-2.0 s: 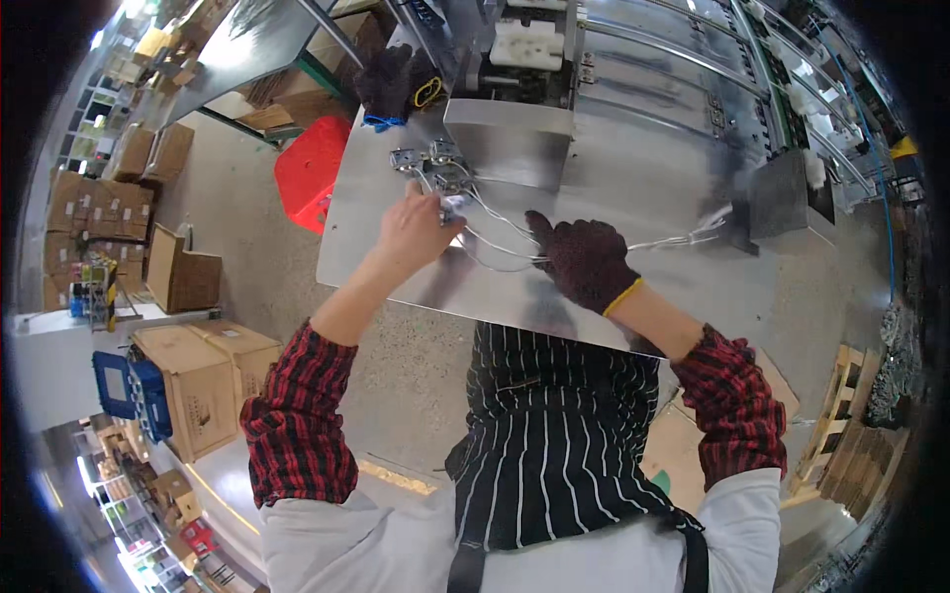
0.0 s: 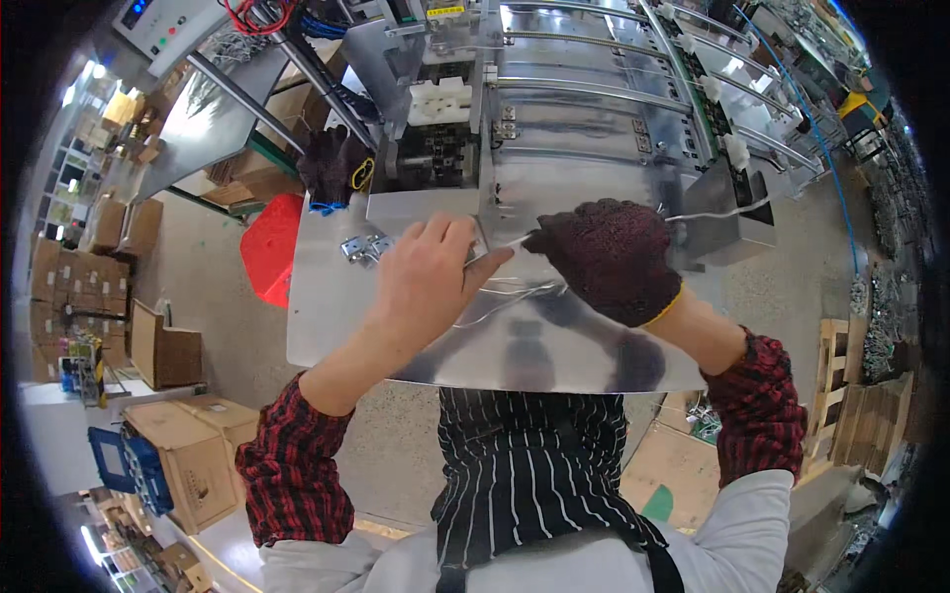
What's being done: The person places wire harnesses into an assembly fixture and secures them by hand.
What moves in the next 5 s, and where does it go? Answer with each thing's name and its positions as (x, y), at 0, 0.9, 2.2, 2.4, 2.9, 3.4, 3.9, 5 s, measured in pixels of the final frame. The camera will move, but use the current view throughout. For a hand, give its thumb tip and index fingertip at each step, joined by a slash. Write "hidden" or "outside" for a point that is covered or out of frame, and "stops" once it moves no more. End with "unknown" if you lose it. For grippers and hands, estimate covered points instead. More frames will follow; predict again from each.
metal switch with long silver wire: (512, 243) (544, 124) (522, 111) (558, 110) (557, 119) (518, 120) hidden hidden
left hand: (499, 259)/(462, 240) (434, 114)/(431, 95) (452, 115)/(443, 96) (445, 115)/(438, 96) (432, 118)/(425, 96) (419, 118)/(430, 98) (378, 286)/(382, 262) (230, 319)/(213, 305)
right hand: (556, 258)/(555, 236) (650, 123)/(648, 128) (591, 113)/(580, 100) (703, 132)/(696, 118) (747, 160)/(744, 153) (556, 132)/(539, 118) (515, 315)/(499, 269) (381, 388)/(373, 359)

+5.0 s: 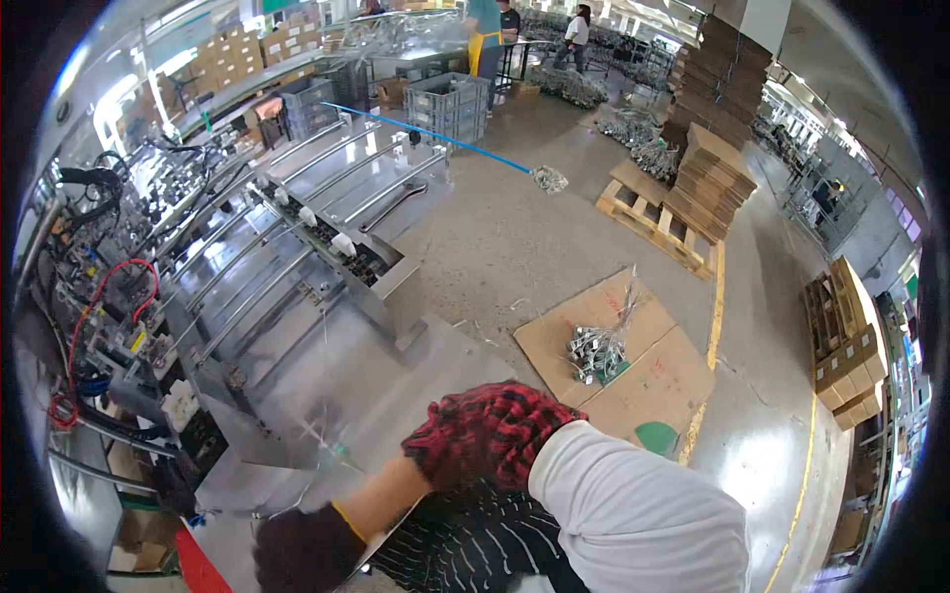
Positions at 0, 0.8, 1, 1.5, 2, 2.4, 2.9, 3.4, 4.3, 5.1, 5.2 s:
metal switch with long silver wire: hidden outside outside (291, 501) (271, 459) (194, 378) (199, 375) (209, 371) (226, 348) (214, 365) (214, 365)
right hand: outside/(285, 585) (326, 507)/(308, 505) outside (337, 433)/(303, 440) (331, 408)/(320, 414) (258, 340)/(250, 338) (244, 352)/(229, 355) (258, 340)/(243, 339) (371, 215)/(367, 212) (299, 457)/(274, 449) (316, 491)/(292, 481)

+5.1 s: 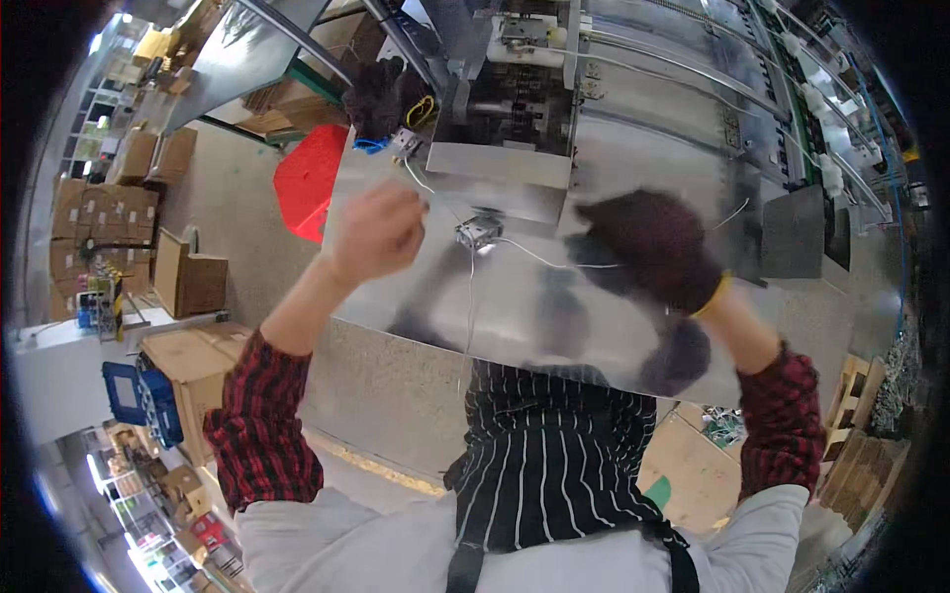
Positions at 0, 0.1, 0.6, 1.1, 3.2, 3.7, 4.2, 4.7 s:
metal switch with long silver wire: (552, 264) (552, 264) (526, 273) (578, 298) (688, 115) (607, 68) (672, 18) (672, 18)
metal switch with long silver wire: (469, 274) (469, 274) (469, 274) (469, 274) hidden hidden (380, 213) (312, 251)
left hand: (416, 207)/(434, 195) (437, 230)/(449, 223) (512, 259)/(492, 234) (494, 289)/(469, 250) (546, 70)/(516, 49) (521, 56)/(533, 43) (382, 160)/(386, 134) (288, 198)/(263, 150)
right hand: (599, 238)/(587, 201) (559, 270)/(551, 235) (550, 274)/(546, 246) (664, 265)/(656, 239) (831, 199)/(829, 198) (643, 89)/(617, 69) (551, 287)/(535, 268) (335, 313)/(321, 295)

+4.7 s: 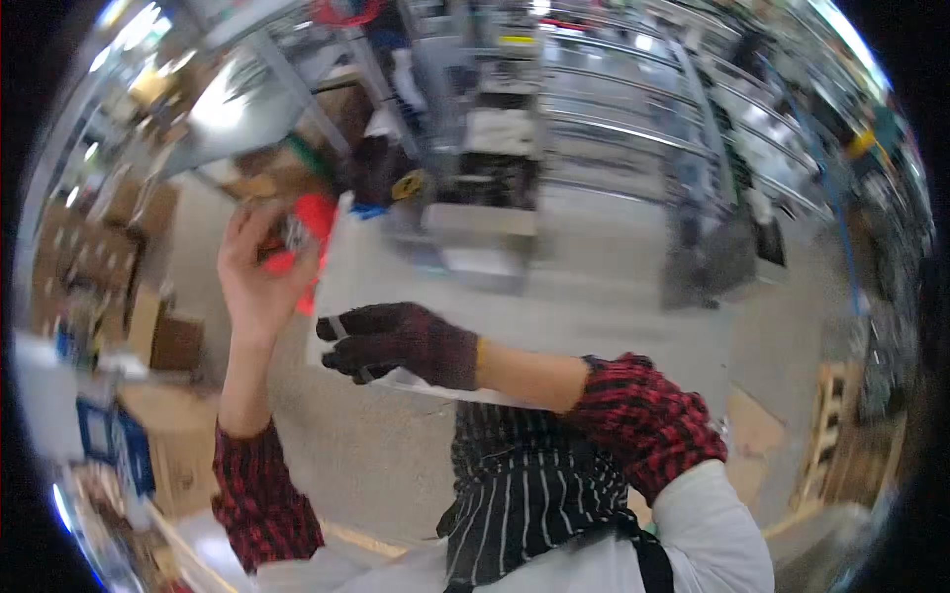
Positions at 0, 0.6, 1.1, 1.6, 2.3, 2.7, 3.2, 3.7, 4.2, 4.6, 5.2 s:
metal switch with long silver wire: (319, 296) (417, 368) (614, 327) (606, 327) (604, 224) (593, 150) (595, 152) (596, 149) (613, 148) (649, 175) (568, 152)
left hand: (305, 245)/(288, 199) (289, 214)/(258, 188) (551, 302)/(554, 242) (542, 321)/(569, 284) (486, 232)/(506, 181) (489, 140)/(496, 116) (483, 137)/(491, 123) (477, 132)/(494, 110) (506, 140)/(496, 125) (495, 141)/(483, 126) (480, 143)/(496, 127)
right hand: (345, 345)/(327, 334) (566, 468)/(502, 390) (619, 370)/(598, 369) (623, 341)/(615, 331) (706, 260)/(686, 229) (682, 188)/(663, 167) (670, 176)/(658, 161) (668, 181)/(657, 166) (719, 180)/(715, 167) (777, 226)/(777, 214) (598, 172)/(581, 143)

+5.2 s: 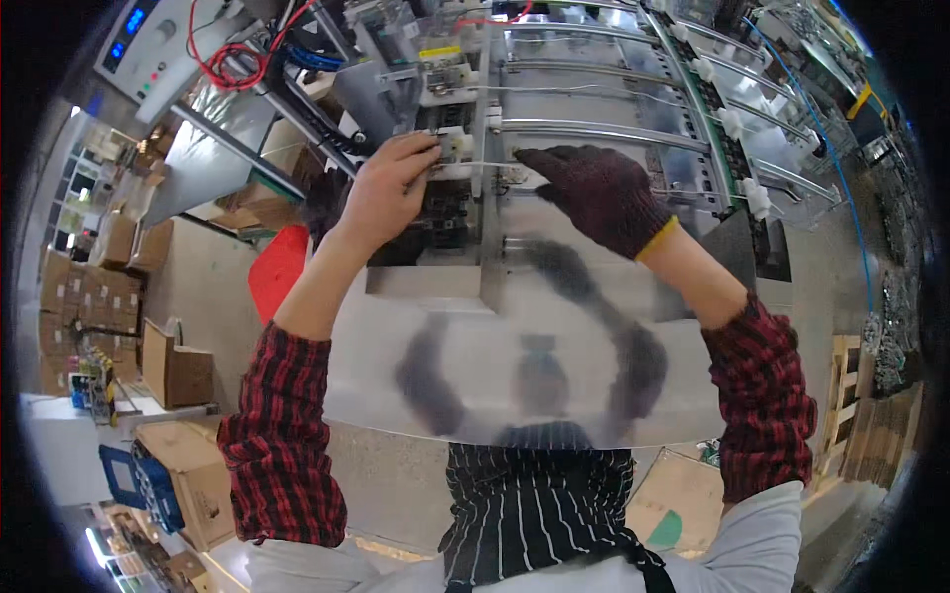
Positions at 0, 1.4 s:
left hand: (423, 170)/(437, 148) (631, 387)/(637, 380)
right hand: (560, 186)/(536, 154) (635, 417)/(659, 399)

